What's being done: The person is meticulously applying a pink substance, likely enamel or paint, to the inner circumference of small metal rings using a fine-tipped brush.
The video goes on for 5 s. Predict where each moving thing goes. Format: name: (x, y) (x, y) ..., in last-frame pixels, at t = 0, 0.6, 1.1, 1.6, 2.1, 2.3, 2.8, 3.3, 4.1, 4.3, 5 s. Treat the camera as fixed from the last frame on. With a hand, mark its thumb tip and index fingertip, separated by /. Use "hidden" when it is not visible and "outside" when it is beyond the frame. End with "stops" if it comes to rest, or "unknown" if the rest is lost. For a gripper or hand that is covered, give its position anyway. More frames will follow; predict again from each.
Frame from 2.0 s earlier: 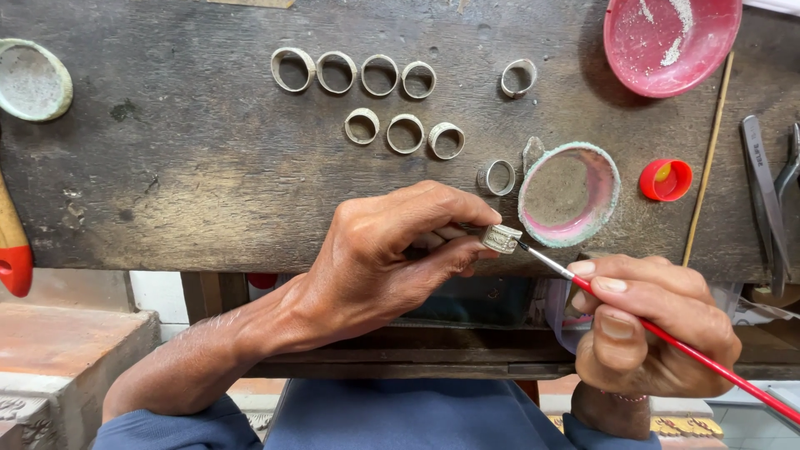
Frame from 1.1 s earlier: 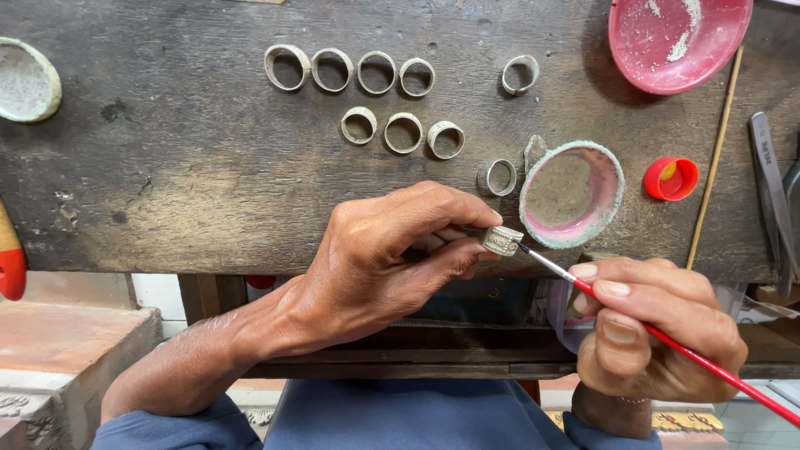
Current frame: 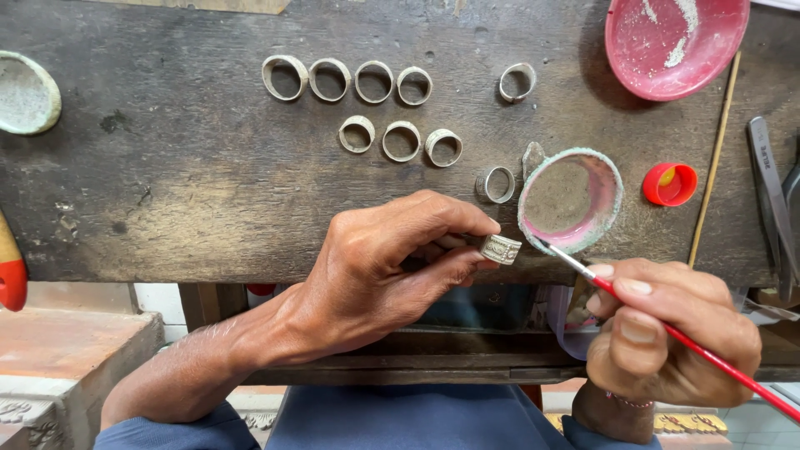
fine red-handled paintbrush: (676, 335) (672, 311) (671, 305) (673, 346) (672, 351) stops
right hand: (643, 304)/(636, 293) (620, 260)/(613, 257) (621, 267)/(619, 259) (637, 310)/(636, 307) (624, 307)/(622, 306) stops

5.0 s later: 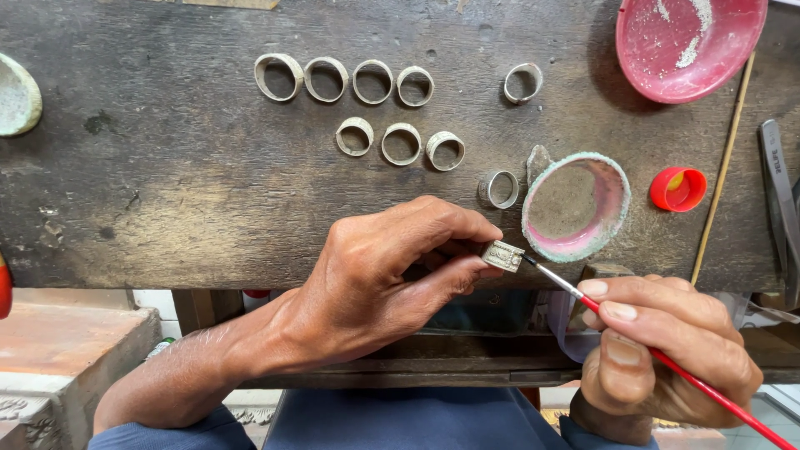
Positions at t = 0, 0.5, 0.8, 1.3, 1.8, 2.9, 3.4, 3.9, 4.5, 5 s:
fine red-handled paintbrush: (674, 366) (684, 330) (679, 319) (675, 318) (671, 317) (672, 366) (670, 362) (673, 365) (678, 375) (672, 360)
right hand: (628, 321)/(627, 320) (657, 292)/(648, 293) (643, 282)/(641, 281) (629, 267)/(627, 267) (623, 266)/(616, 261) (625, 322)/(630, 319) (623, 316)/(622, 314) (628, 322)/(627, 318) (633, 339)/(636, 322) (646, 316)/(642, 298)

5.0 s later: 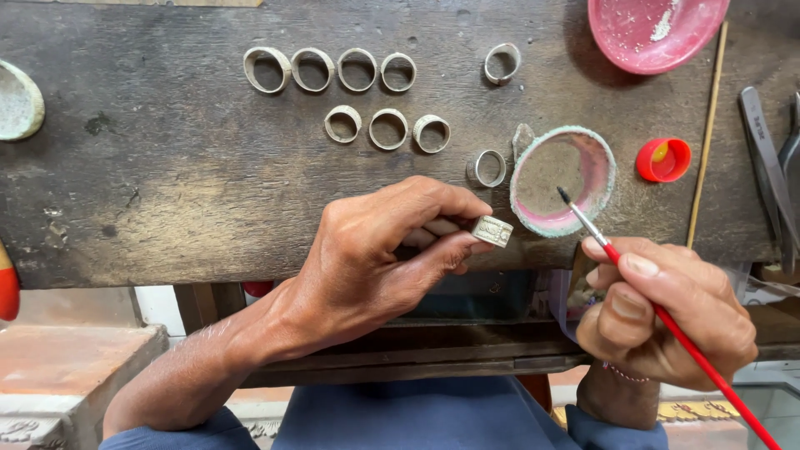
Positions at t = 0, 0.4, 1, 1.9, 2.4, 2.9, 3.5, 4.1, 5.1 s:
engraved silver ring: (492, 231) (499, 233) (511, 238) (504, 233) (500, 240) (509, 251) (533, 307) (532, 300) (522, 293)
fine red-handled paintbrush: (669, 324) (662, 334) (670, 301) (660, 290) (643, 298) (650, 300) (594, 304) (597, 301) (594, 295)
left hand: (479, 242)/(480, 218) (486, 241)/(488, 217) (485, 240)/(495, 223) (479, 238)/(499, 219) (476, 238)/(491, 225) (487, 255)/(497, 234) (516, 311)/(528, 274) (510, 302)/(528, 266) (499, 295)/(510, 267)
right hand: (640, 282)/(637, 266) (627, 272)/(630, 276) (636, 268)/(635, 257) (597, 269)/(639, 247) (624, 248)/(625, 261) (603, 289)/(591, 267) (538, 310)/(540, 264) (540, 304)/(543, 262) (552, 280)/(541, 258)

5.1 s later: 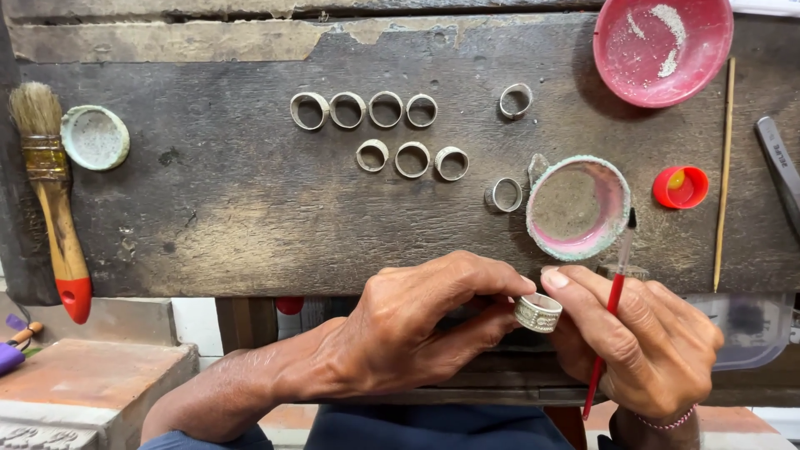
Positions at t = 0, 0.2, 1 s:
engraved silver ring: (538, 312) (529, 290) (513, 248)
fine red-handled paintbrush: (610, 318) (621, 322) (747, 336)
left hand: (514, 313)/(524, 286) (502, 290)/(512, 268) (507, 264)/(501, 240)
right hand: (568, 302)/(557, 280) (562, 308)/(568, 289) (730, 288)/(788, 246)

